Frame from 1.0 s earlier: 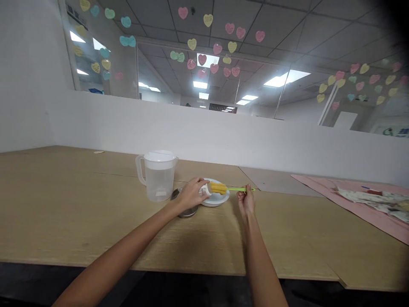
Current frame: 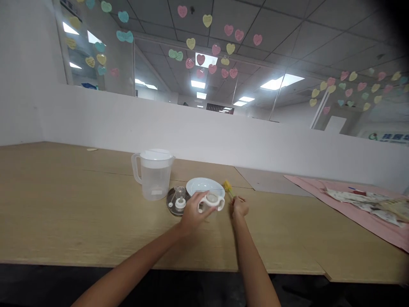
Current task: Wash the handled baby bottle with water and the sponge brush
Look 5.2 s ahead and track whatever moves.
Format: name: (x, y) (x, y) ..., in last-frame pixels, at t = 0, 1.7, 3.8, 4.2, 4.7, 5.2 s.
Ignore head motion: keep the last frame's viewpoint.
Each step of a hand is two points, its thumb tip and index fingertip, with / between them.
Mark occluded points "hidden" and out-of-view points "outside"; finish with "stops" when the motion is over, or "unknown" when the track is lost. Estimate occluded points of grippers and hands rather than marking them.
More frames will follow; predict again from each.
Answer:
clear straw with white weight: (171, 204) hidden (202, 192) (203, 191) (205, 193) (209, 191)
left hand: (213, 205)/(209, 191) (180, 197)/(178, 201) (203, 193)/(204, 194) (204, 193)/(205, 194) (206, 194)/(207, 193) (211, 193)/(213, 192)

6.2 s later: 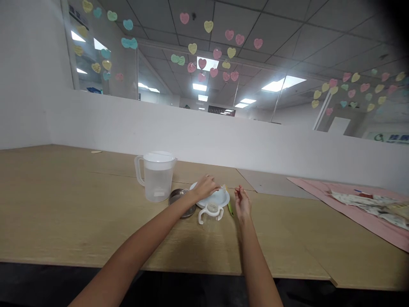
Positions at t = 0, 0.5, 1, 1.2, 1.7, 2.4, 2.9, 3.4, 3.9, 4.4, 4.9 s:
thin wire straw brush: (234, 188) (233, 193) (232, 196) (231, 196) (231, 197) (227, 197) (221, 197) (221, 197) hidden hidden hidden
clear straw with white weight: (217, 188) (214, 186) (212, 199) (212, 194) (214, 182) (209, 219) stops
white collar with nipple: (183, 205) (183, 205) (183, 205) (183, 205) (183, 205) (184, 204) (185, 203) (192, 187) (211, 201) (222, 202) (230, 191)
left hand: (218, 189)/(217, 189) (213, 184)/(213, 185) (208, 201)/(211, 204) (211, 192)/(213, 195) (217, 175)/(220, 177) (203, 195)/(207, 197) (183, 200)/(187, 198) (188, 194)/(192, 190) (204, 206)/(211, 203) (217, 214)/(222, 212) (208, 207)/(212, 197)

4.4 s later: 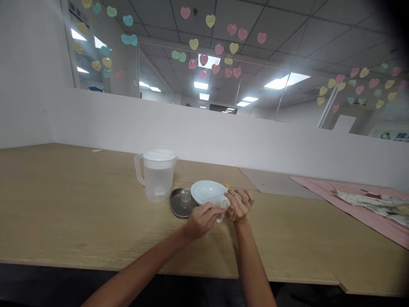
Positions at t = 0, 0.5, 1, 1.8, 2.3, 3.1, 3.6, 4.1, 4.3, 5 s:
handled baby bottle: (216, 213) (213, 214) (213, 214) (207, 213) stops
white collar with nipple: (224, 203) (232, 191) (229, 192) (208, 203) stops
left hand: (218, 215)/(224, 213) (209, 208)/(213, 197) (212, 208)/(218, 205) (209, 209)/(207, 197) (204, 205)/(207, 199) (205, 206)/(207, 197) (202, 206)/(200, 194) (203, 204)/(204, 201) (206, 207)/(204, 200) (206, 208)/(204, 198)
right hand: (230, 208)/(223, 195) (241, 189)/(232, 189) (224, 188)/(225, 190) (210, 200)/(212, 202) (217, 198)/(212, 203) (217, 199)/(213, 204) (217, 198)/(213, 204) stops

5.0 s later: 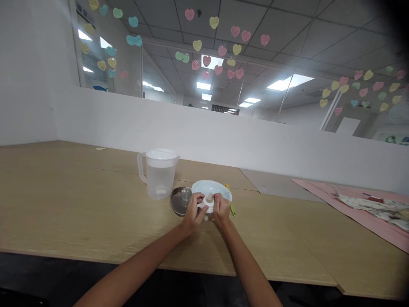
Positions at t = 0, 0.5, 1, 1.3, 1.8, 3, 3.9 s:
clear bottle cap: (185, 194) (185, 194) (185, 194) (185, 194) (185, 194) (209, 195) (208, 195)
left hand: (206, 206)/(205, 197) (204, 205)/(206, 198) (204, 205)/(205, 195) (195, 197)/(196, 189) (186, 192)/(184, 187) (206, 205)/(206, 191) (206, 206)/(205, 191)
right hand: (217, 197)/(212, 200) (217, 196)/(212, 201) (216, 196)/(212, 202) (216, 196)/(212, 201) (216, 196)/(212, 202) (216, 199)/(213, 189) (214, 198)/(212, 190)

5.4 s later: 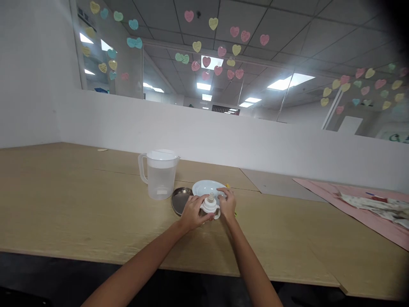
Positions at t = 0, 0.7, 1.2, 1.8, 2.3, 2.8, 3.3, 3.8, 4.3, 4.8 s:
clear straw with white weight: hidden hidden hidden (206, 222) hidden hidden hidden (216, 194) (220, 194) hidden
white collar with nipple: (211, 202) (211, 202) (209, 200) (212, 199) (222, 186) (211, 196) (212, 196) (237, 183) (234, 187) (218, 192)
right hand: (221, 195)/(217, 190) (221, 189)/(217, 196) (204, 205)/(207, 198) (218, 195)/(213, 190) (219, 188)/(220, 183) (211, 202)/(208, 192) (212, 204)/(210, 189) (236, 187)/(236, 181) (228, 188)/(235, 182) (214, 194)/(218, 187)

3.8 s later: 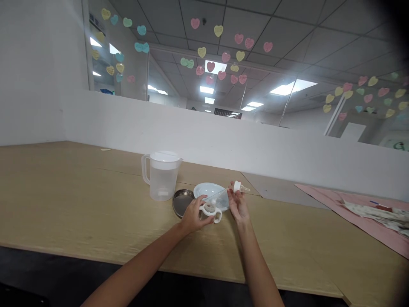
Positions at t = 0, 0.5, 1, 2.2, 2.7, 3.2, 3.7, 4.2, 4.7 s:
white collar with nipple: (238, 187) (235, 190) (219, 195) (228, 195) (226, 200) stops
clear pitcher with white lid: (164, 176) (164, 176) (164, 176) (164, 176) (164, 176) (166, 173) (180, 177) (179, 179) (183, 174)
left hand: (212, 218)/(207, 197) (212, 218)/(208, 198) (212, 218)/(208, 198) (221, 184)/(223, 185) (184, 181)/(182, 175) (175, 183)/(154, 171) (182, 190)/(173, 174) (180, 190)/(177, 175) (183, 191)/(167, 173)
right hand: (237, 190)/(237, 184) (230, 191)/(236, 186) (215, 197)/(219, 190) (224, 196)/(231, 188) (218, 199)/(222, 202) (222, 197)/(225, 195) stops

